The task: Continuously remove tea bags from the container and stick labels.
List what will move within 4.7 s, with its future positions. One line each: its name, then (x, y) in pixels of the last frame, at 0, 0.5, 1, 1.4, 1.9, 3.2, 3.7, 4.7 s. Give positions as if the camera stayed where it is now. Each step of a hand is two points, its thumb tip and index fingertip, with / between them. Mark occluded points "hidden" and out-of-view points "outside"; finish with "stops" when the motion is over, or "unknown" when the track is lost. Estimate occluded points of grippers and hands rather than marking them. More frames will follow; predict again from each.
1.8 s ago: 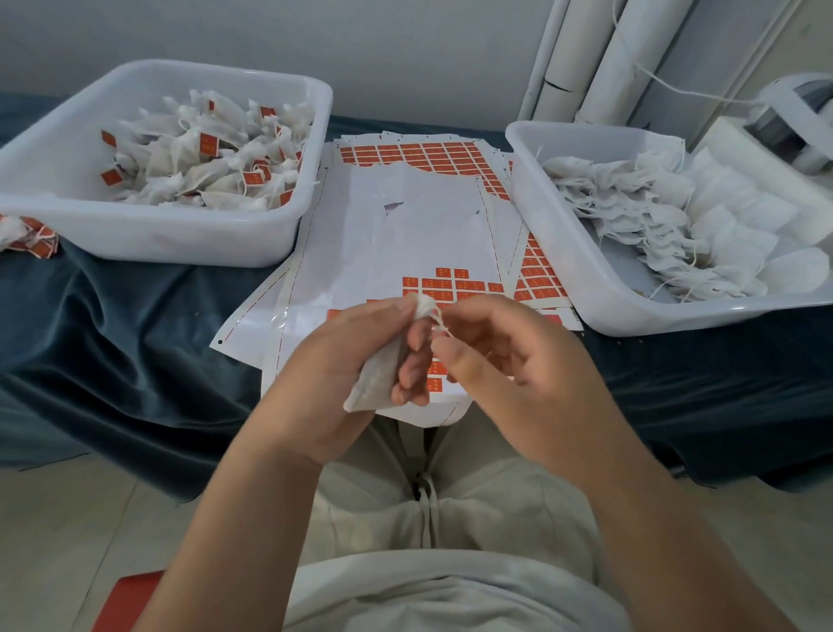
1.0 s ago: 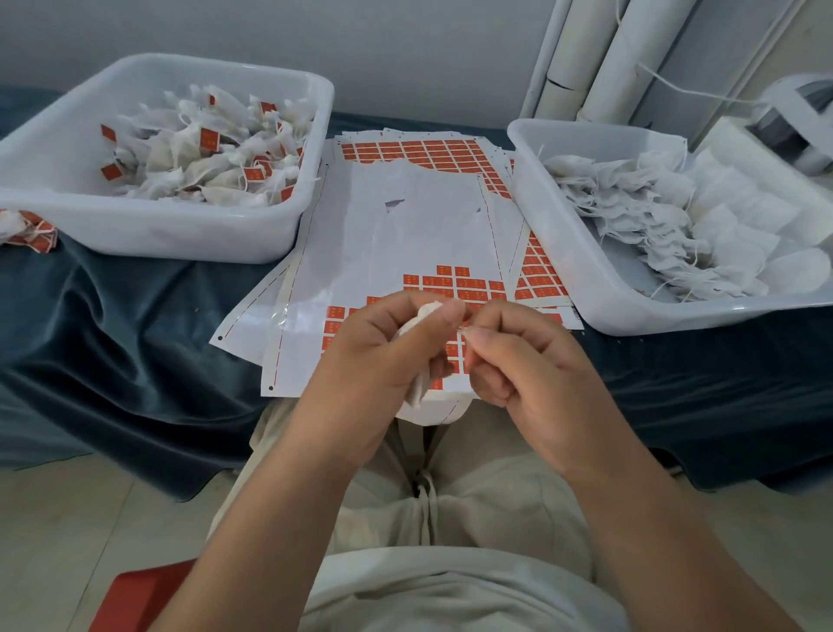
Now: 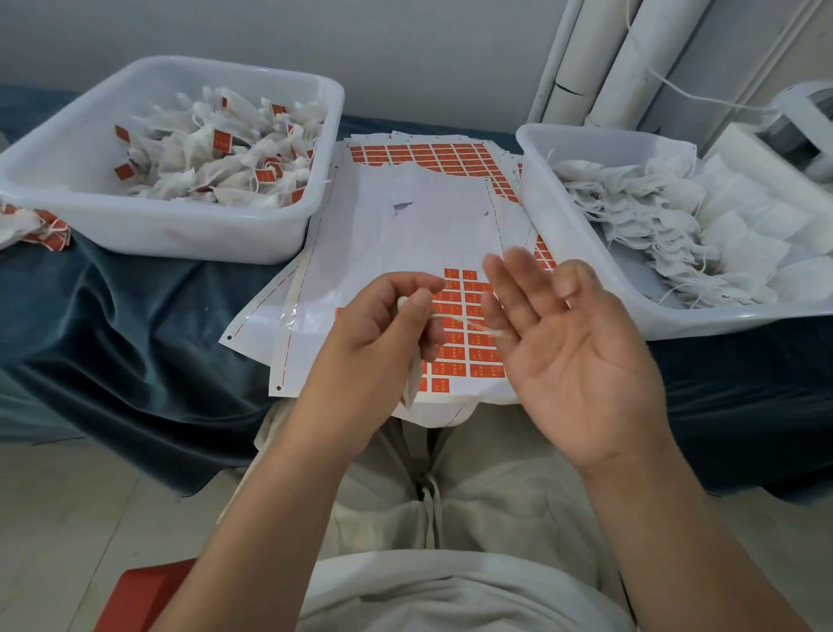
white tea bag with string: (413, 375) (448, 326) (548, 402) (501, 456) (478, 430) (486, 444) (428, 490) (481, 377)
small orange label: hidden hidden hidden hidden (440, 356) (371, 304) (414, 319) (459, 330)
partly used sheet of orange labels: (404, 267) (404, 267) (404, 267) (413, 269) (413, 272) (411, 273) (397, 284) (397, 284)
left hand: (425, 292)/(449, 293) (467, 318)/(465, 292) (469, 369)/(461, 339) (440, 361)/(444, 345) (445, 360)/(458, 348) (347, 277)/(364, 282) (399, 298)/(417, 300) (443, 307)/(468, 325)
right hand: (555, 271)/(560, 301) (490, 329)/(520, 380) (518, 301)/(538, 345) (437, 360)/(459, 411) (460, 355)/(469, 402) (449, 373)/(462, 425) (397, 407)/(400, 439) (490, 329)/(475, 345)

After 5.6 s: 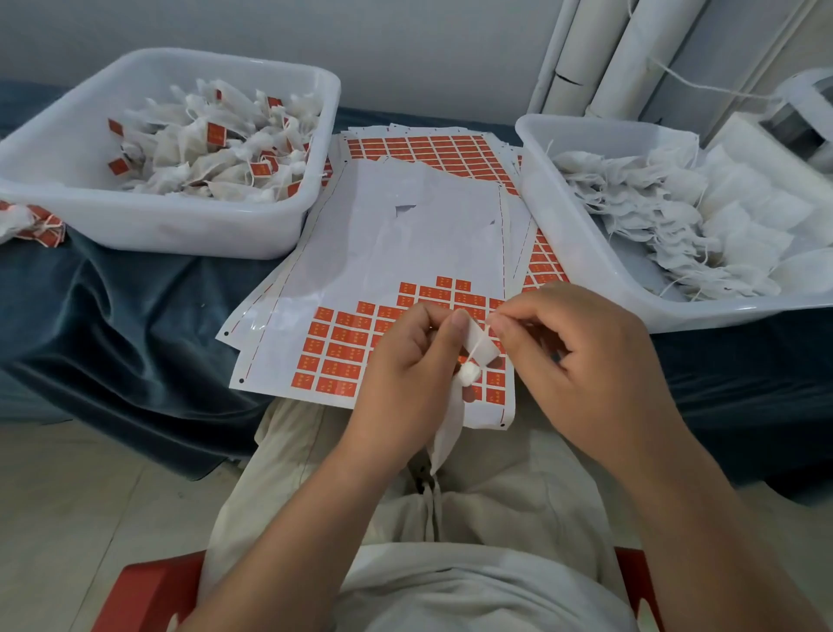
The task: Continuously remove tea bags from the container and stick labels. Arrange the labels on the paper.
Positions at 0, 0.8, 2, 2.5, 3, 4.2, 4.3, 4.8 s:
white tea bag with string: (449, 420) (434, 420) (428, 417) (437, 404) (366, 282) hidden hidden hidden
small orange label: (478, 343) (477, 338) (484, 346) (468, 326) (379, 203) hidden hidden hidden
left hand: (457, 314)/(471, 340) (450, 303)/(482, 329) (474, 344)/(481, 346) (460, 321)/(469, 321) (370, 197)/(385, 203) (465, 303)/(449, 355) (468, 309)/(454, 357) (459, 306)/(456, 352)
right hand: (499, 317)/(499, 330) (494, 317)/(485, 331) (495, 305)/(478, 313) (476, 320)/(472, 338) (468, 319)/(458, 358) (601, 230)/(597, 239) (611, 218)/(607, 235) (590, 208)/(596, 222)

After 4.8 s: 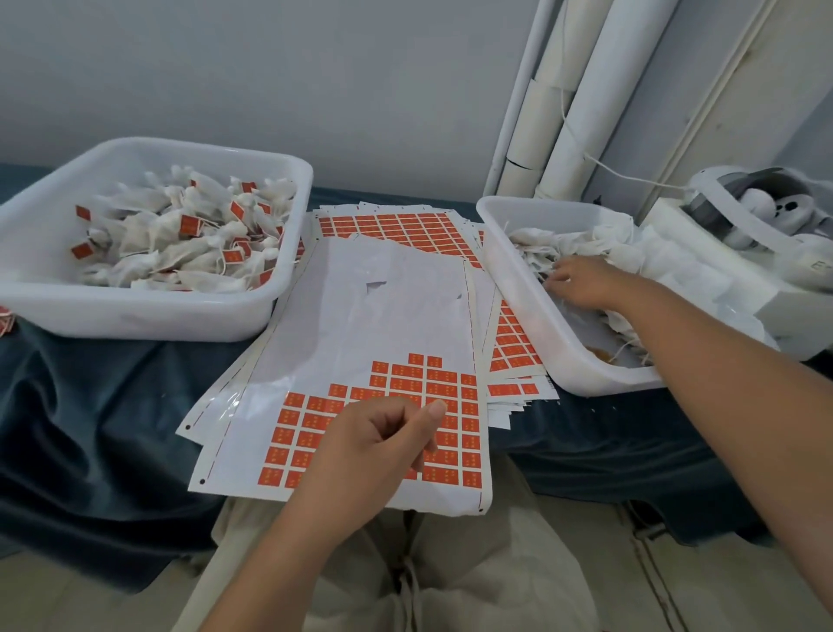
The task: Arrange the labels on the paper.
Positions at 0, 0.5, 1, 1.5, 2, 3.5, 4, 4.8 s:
white tea bag with string: hidden (564, 276) (432, 433) (447, 448) (451, 461) (462, 433) (452, 480) (467, 470)
left hand: (433, 402)/(432, 446) (434, 399)/(432, 429) (470, 422)/(449, 356) (426, 424)/(450, 401) (399, 408)/(406, 417) (423, 434)/(406, 465) (419, 411)/(431, 418) (424, 419)/(422, 416)
right hand: (548, 282)/(555, 294) (572, 234)/(566, 223) (433, 386)/(444, 356) (424, 422)/(399, 435) (432, 415)/(393, 426) (458, 388)/(425, 400) (429, 438)/(406, 464) (449, 426)/(424, 428)

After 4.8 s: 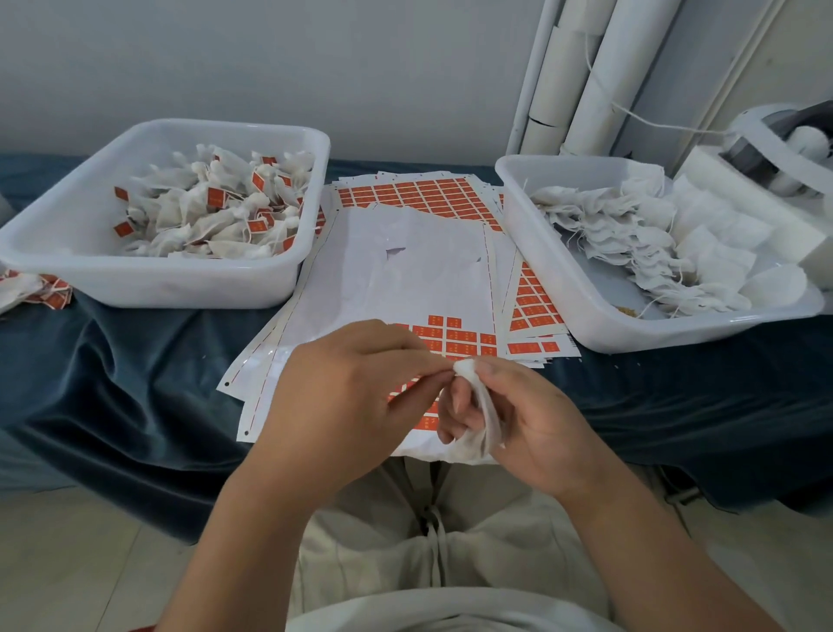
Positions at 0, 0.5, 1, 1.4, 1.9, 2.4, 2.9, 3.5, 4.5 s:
white tea bag with string: (482, 414) (500, 422) (486, 424) (477, 411) (486, 452) (483, 428) (480, 421) (457, 406) (452, 405)
left hand: (439, 365)/(437, 364) (440, 361)/(437, 347) (448, 372)/(459, 372) (441, 377)/(437, 381) (457, 400)/(460, 406) (452, 374)/(445, 381) (445, 375)/(442, 384) (423, 344)/(419, 388) (434, 350)/(444, 363)
right hand: (464, 376)/(441, 378) (467, 359)/(462, 394) (463, 362)/(456, 407) (459, 359)/(444, 404) (443, 393)/(469, 422) (454, 371)/(468, 401) (457, 364)/(464, 395) (465, 350)/(431, 356) (444, 359)/(452, 322)

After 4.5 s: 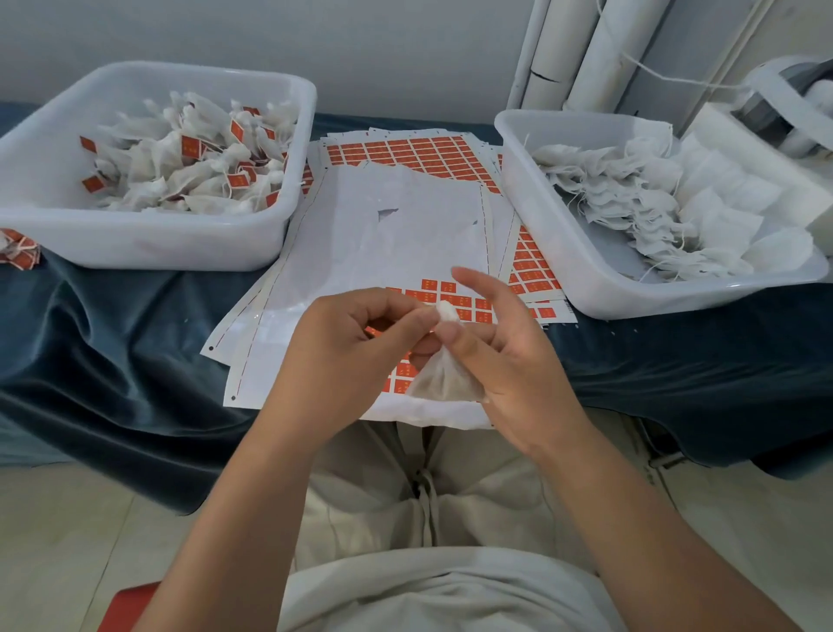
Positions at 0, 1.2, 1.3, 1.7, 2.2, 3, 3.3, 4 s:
white tea bag with string: (445, 367) (458, 367) (453, 358) (481, 351) (564, 413) (502, 362) (500, 367) (507, 365)
small orange label: hidden hidden hidden hidden hidden hidden (459, 336) (427, 326)
left hand: (427, 310)/(438, 323) (406, 289)/(420, 315) (399, 287)/(407, 310) (436, 318)/(430, 329) (467, 409)/(468, 355) (473, 352)/(453, 309) (463, 340)/(465, 319) (406, 304)/(411, 332)
right hand: (438, 318)/(447, 282) (456, 309)/(442, 319) (441, 325)/(437, 335) (491, 290)/(475, 298) (491, 369)/(495, 397) (469, 327)/(454, 329) (470, 340)/(465, 358) (477, 343)/(469, 353)

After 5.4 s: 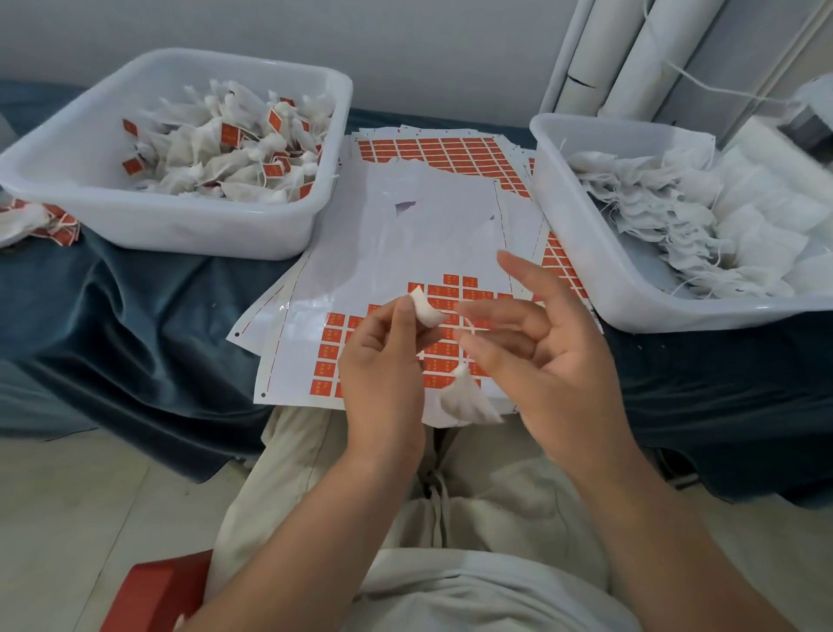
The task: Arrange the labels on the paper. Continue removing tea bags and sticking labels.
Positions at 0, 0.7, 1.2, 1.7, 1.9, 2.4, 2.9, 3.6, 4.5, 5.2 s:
white tea bag with string: (467, 397) (479, 377) (455, 400) (473, 420) (472, 421) (472, 422) (460, 431) (447, 417) (425, 402) hidden
small orange label: (426, 309) (469, 311) (449, 311) (482, 340) (488, 341) (514, 340) (507, 348) (470, 316) (448, 310) hidden
left hand: (402, 298)/(429, 298) (445, 287)/(477, 300) (432, 303)/(451, 301) (462, 322)/(479, 337) (466, 322)/(484, 336) (490, 333)/(507, 336) (491, 327)/(504, 343) (460, 316)/(475, 323) (437, 295)/(455, 311) (263, 80)/(270, 93)
right hand: (470, 332)/(504, 252) (495, 316)/(512, 272) (459, 344)/(477, 285) (490, 315)/(520, 264) (496, 310)/(521, 263) (509, 310)/(527, 276) (510, 307)/(526, 273) (470, 324)/(471, 307) (497, 314)/(486, 346) (506, 322)/(491, 342)

